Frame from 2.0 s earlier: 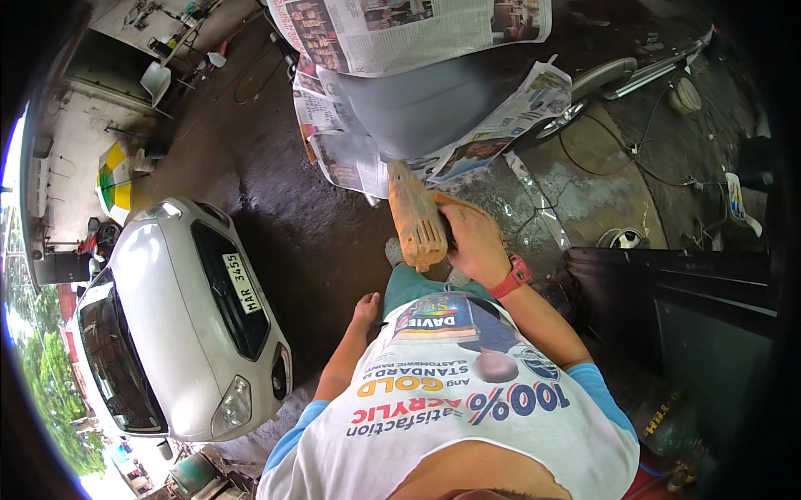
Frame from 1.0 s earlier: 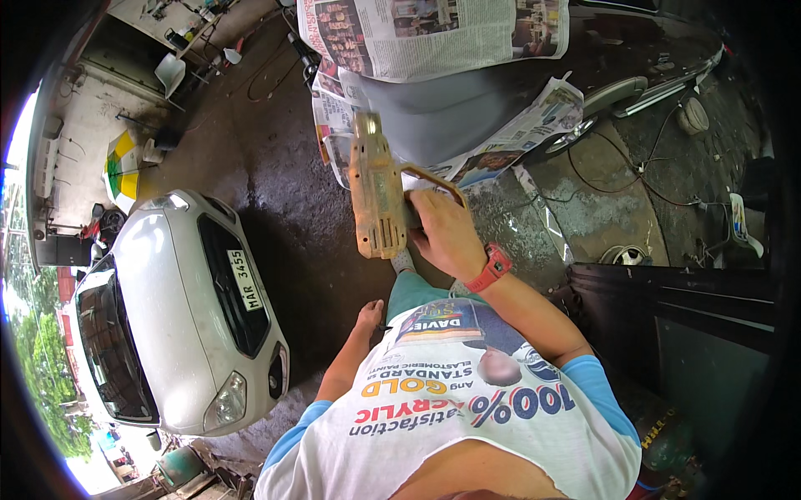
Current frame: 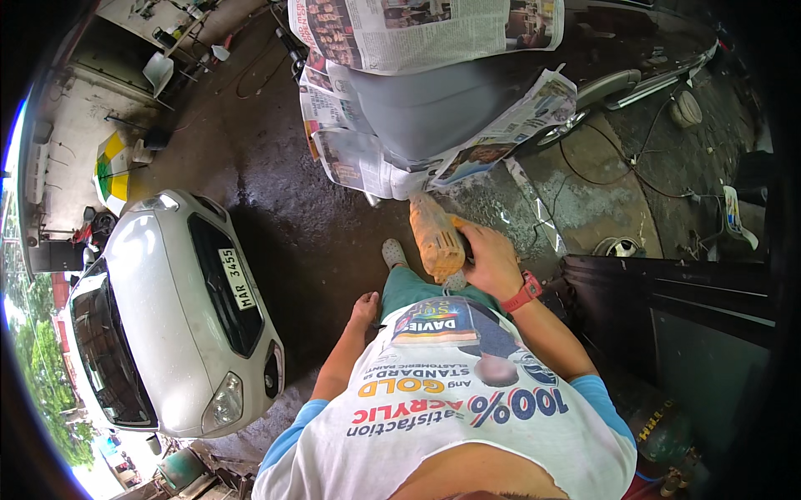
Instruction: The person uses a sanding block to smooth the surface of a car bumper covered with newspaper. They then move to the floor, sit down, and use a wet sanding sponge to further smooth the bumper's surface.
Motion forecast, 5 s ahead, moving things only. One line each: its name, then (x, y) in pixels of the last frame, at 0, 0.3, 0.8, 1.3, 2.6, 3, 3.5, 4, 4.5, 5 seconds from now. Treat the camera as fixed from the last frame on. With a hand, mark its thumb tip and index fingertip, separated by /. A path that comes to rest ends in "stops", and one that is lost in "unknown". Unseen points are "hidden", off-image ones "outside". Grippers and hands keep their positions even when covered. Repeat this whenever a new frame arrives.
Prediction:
orange heat gun: (436, 237) (482, 163) (475, 214) (462, 212) (372, 200) (348, 195) (357, 202) (419, 180) (417, 223) (436, 219)
left hand: (377, 293)/(373, 294) (376, 295)/(372, 296) (377, 294)/(373, 296) (379, 294)/(376, 297) (366, 294)/(364, 296) (341, 289)/(340, 290) (345, 280)/(344, 281) (354, 275)/(354, 277) (358, 281)/(357, 283) (354, 273)/(353, 277)
right hand: (460, 256)/(460, 228) (484, 208)/(502, 181) (491, 237)/(496, 212) (473, 238)/(481, 212) (394, 239)/(397, 211) (366, 223)/(369, 201) (381, 242)/(378, 212) (397, 232)/(428, 193) (433, 252)/(441, 225) (442, 249)/(457, 222)

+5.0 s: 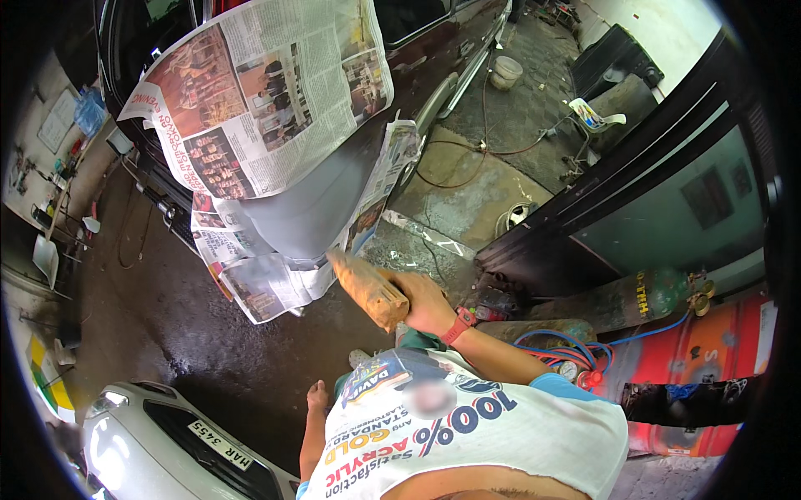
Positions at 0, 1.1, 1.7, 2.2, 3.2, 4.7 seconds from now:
orange heat gun: (368, 290) (410, 222) (359, 298) (349, 294) (323, 331) (322, 326)
left hand: (321, 380)/(321, 383) (330, 381)/(327, 385) (332, 379)/(330, 381) (320, 360)/(298, 343) (334, 456)/(297, 460) (319, 400)/(321, 403)
right hand: (387, 309)/(385, 282) (415, 257)/(419, 238) (380, 309)/(375, 288) (371, 316)/(363, 287) (349, 339)/(339, 315) (347, 334)/(336, 312)

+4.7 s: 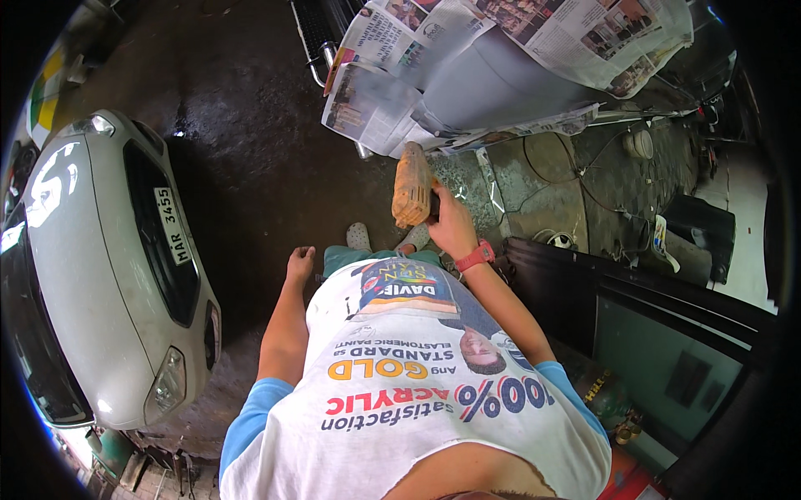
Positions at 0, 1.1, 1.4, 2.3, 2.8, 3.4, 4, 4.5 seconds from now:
orange heat gun: (412, 187) (521, 186) (476, 196) (476, 203) (562, 189) (589, 172) (569, 182) (485, 166)
left hand: (313, 247)/(310, 250) (311, 248)/(307, 249) (315, 245)/(310, 247) (331, 239)/(325, 241) (337, 244)/(330, 247) (376, 186)/(366, 177) (494, 61)/(474, 28) (443, 127)/(424, 108)
right hand: (427, 213)/(437, 187) (495, 212)/(524, 198) (473, 224)/(488, 207) (483, 233)/(489, 210) (529, 217)/(546, 203) (560, 202)/(570, 189) (546, 227)/(562, 206) (496, 210)/(512, 173)

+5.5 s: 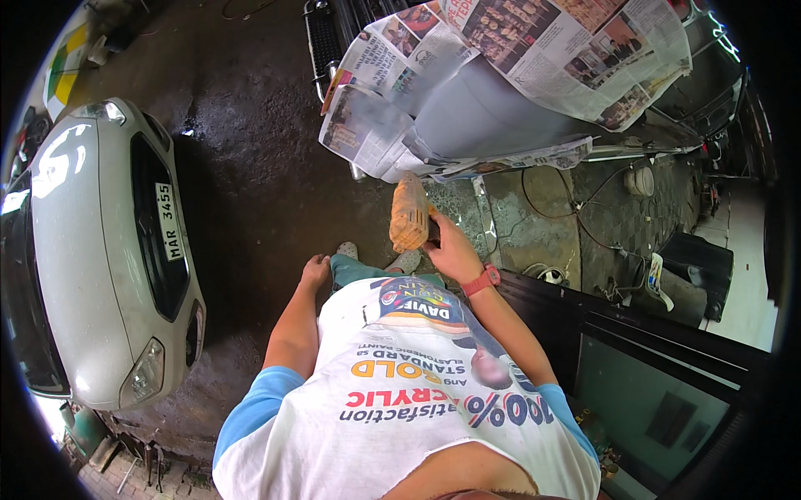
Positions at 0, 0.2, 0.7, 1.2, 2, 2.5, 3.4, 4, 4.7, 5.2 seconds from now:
orange heat gun: (409, 214) (438, 203) (440, 231) (517, 213) (515, 220) (559, 214) (534, 217) (541, 205) (504, 211) (435, 226)
right hand: (425, 243)/(431, 215) (445, 248)/(463, 218) (449, 263)/(462, 240) (495, 243)/(519, 220) (498, 245)/(508, 232) (525, 234)/(538, 223) (515, 242)/(527, 230) (515, 233)/(538, 221) (491, 247)/(515, 223) (453, 257)/(460, 230)

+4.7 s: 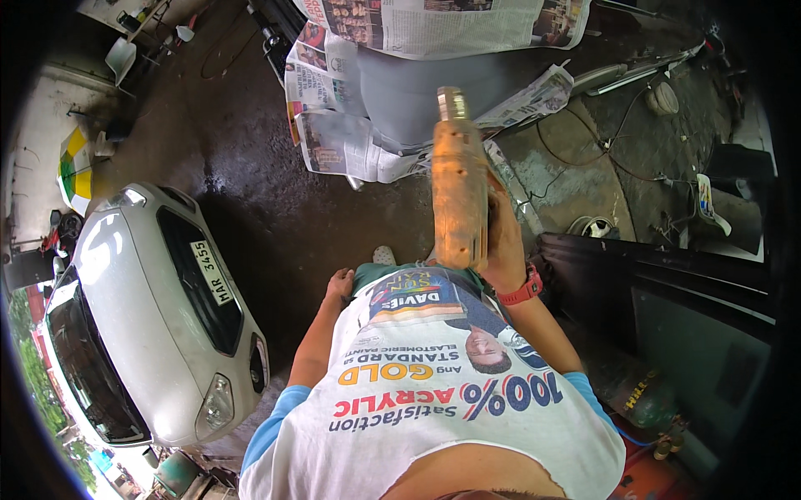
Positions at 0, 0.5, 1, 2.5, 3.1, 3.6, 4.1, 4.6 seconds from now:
orange heat gun: (458, 185) (406, 219) (364, 189) (443, 206) (517, 175) (439, 205) (410, 225) (375, 194)
right hand: (457, 228)/(474, 195) (434, 245)/(433, 216) (394, 224)/(393, 197) (449, 243)/(462, 206) (495, 212)/(508, 194) (449, 234)/(461, 206) (431, 246)/(431, 214) (405, 236)/(404, 205)

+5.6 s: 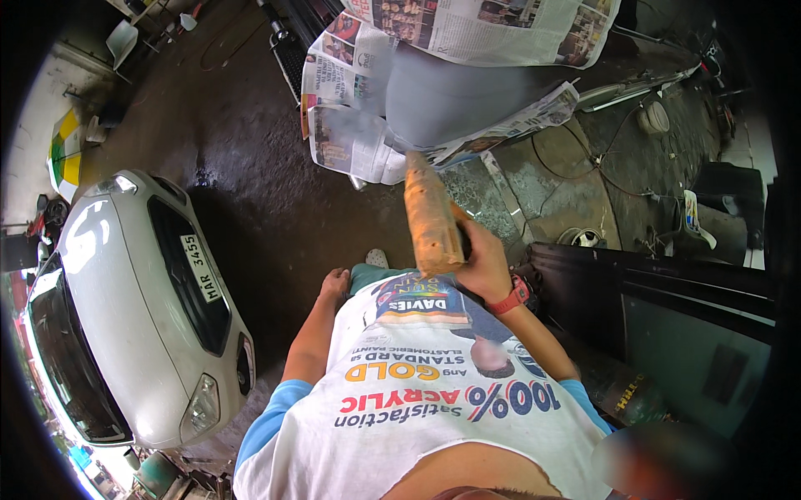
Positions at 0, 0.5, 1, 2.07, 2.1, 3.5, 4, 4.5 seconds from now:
orange heat gun: (431, 217) (503, 199) (563, 188) (525, 177) (527, 176) (425, 197) (449, 222) (495, 197)
left hand: (347, 269)/(340, 269) (381, 122)/(364, 101) (468, 121)/(442, 73) (339, 281)/(330, 279) (338, 286)/(330, 285) (343, 274)/(338, 274) (348, 266)/(342, 265) (350, 269)/(343, 269)
right hand: (445, 255)/(456, 222) (493, 239)/(505, 213) (546, 224)/(549, 211) (495, 226)/(524, 189) (498, 225)/(533, 184) (438, 237)/(448, 208) (461, 249)/(469, 229) (475, 235)/(488, 212)

